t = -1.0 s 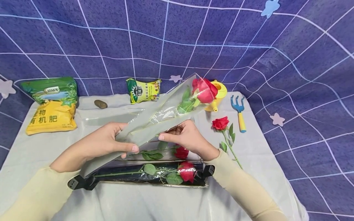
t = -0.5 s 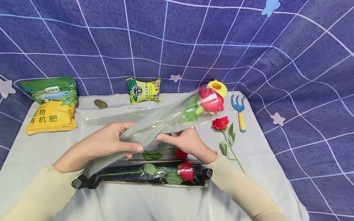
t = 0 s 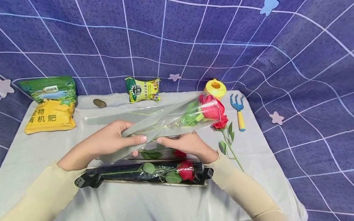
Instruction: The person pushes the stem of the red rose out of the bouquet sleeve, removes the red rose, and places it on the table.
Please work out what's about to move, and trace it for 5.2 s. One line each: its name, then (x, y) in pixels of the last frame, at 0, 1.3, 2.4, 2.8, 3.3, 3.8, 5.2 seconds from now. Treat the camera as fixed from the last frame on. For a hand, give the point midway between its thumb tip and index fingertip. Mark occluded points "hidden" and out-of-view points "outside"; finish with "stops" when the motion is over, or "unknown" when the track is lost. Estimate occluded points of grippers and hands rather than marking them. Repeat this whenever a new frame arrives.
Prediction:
red rose: (192, 117) (196, 115) (198, 118) (196, 115) (198, 107) (191, 103) (187, 105)
left hand: (141, 138) (146, 135) (148, 131) (146, 131) (141, 146) (144, 138) (148, 135)
right hand: (153, 133) (157, 127) (157, 131) (164, 124) (173, 117) (174, 114) (168, 118)

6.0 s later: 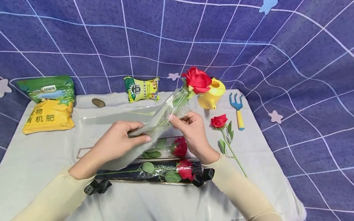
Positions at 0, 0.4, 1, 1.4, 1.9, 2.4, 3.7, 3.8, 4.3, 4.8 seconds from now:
red rose: (180, 103) (182, 105) (187, 107) (193, 103) (186, 105) (184, 109) (237, 143) (237, 145) (237, 146) (225, 129)
translucent gray bouquet sleeve: (149, 129) (150, 131) (147, 131) (149, 125) (147, 124) (142, 130) (144, 145) stops
left hand: (145, 138) (146, 135) (141, 137) (140, 136) (140, 135) (138, 139) (134, 153) stops
right hand: (169, 120) (162, 123) (169, 120) (176, 115) (183, 106) (190, 103) (237, 136) (236, 137) (232, 136) (235, 127)

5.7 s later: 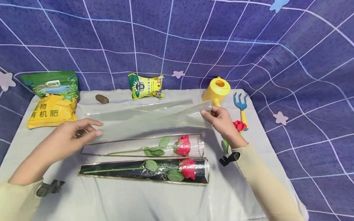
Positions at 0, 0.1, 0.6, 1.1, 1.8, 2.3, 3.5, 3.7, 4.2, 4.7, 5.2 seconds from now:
translucent gray bouquet sleeve: (148, 123) (145, 124) (144, 120) (142, 124) (131, 126) stops
red rose: (157, 149) (157, 149) (157, 149) (157, 149) (157, 149) (153, 150) (160, 138) (159, 126) (177, 114) (184, 111) (187, 108)
pink gold-edged bouquet sleeve: (144, 147) (144, 147) (144, 147) (144, 147) (144, 147) (139, 149) (143, 142) (144, 132) (160, 123) (164, 120) (164, 119)
left hand: (100, 131) (92, 128) (92, 122) (89, 125) (120, 143) (125, 150) (132, 143) (130, 134) (140, 134) (138, 142) (139, 140)
right hand: (198, 114) (196, 115) (188, 119) (185, 121) (176, 132) (170, 146) (186, 123) (182, 131) (176, 113) (183, 104) (175, 110)

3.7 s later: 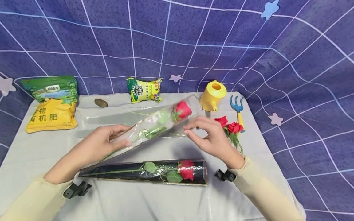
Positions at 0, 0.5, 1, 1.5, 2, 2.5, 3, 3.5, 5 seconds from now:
red rose: (158, 128) (175, 115) (182, 112) (185, 109) (187, 107) (188, 104) (186, 105) (184, 106) (190, 101)
pink gold-edged bouquet sleeve: (143, 133) (158, 124) (162, 122) (163, 120) (161, 120) stops
left hand: (129, 136) (139, 135) (137, 143) (138, 142) (140, 140) (135, 139) (145, 133) (139, 140) (138, 137)
right hand: (180, 132) (173, 114) (181, 106) (172, 112) (170, 113) (183, 101) stops

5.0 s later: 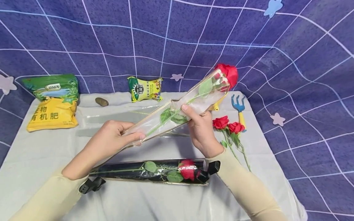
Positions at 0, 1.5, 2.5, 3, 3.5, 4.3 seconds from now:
left hand: (139, 137) (147, 127) (144, 134) (142, 133) (139, 134) (135, 131)
right hand: (183, 102) (172, 108) (183, 101) (189, 98) (180, 104) (182, 102)

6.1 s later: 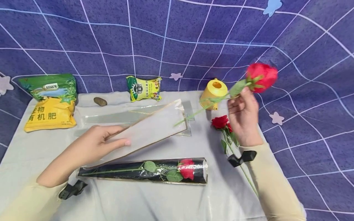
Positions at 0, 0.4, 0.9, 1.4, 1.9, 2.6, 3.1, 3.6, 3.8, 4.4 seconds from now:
red rose: (228, 96) (242, 127) (221, 152) (219, 150) (211, 129) stops
pink gold-edged bouquet sleeve: (144, 133) (138, 135) (144, 140) (144, 145) (149, 151) (132, 138) stops
red rose in black sleeve: (149, 171) (149, 171) (149, 171) (149, 171) (149, 171) (149, 171) (149, 171) (147, 171) (143, 167) (147, 139)
left hand: (127, 139) (115, 147) (126, 149) (128, 153) (127, 155) (82, 137) (112, 147) (141, 170) (137, 165) (131, 147)
right hand: (238, 88) (243, 110) (214, 144) (210, 136) (181, 134) (176, 132) (174, 139) (172, 168) (171, 161) (163, 156)

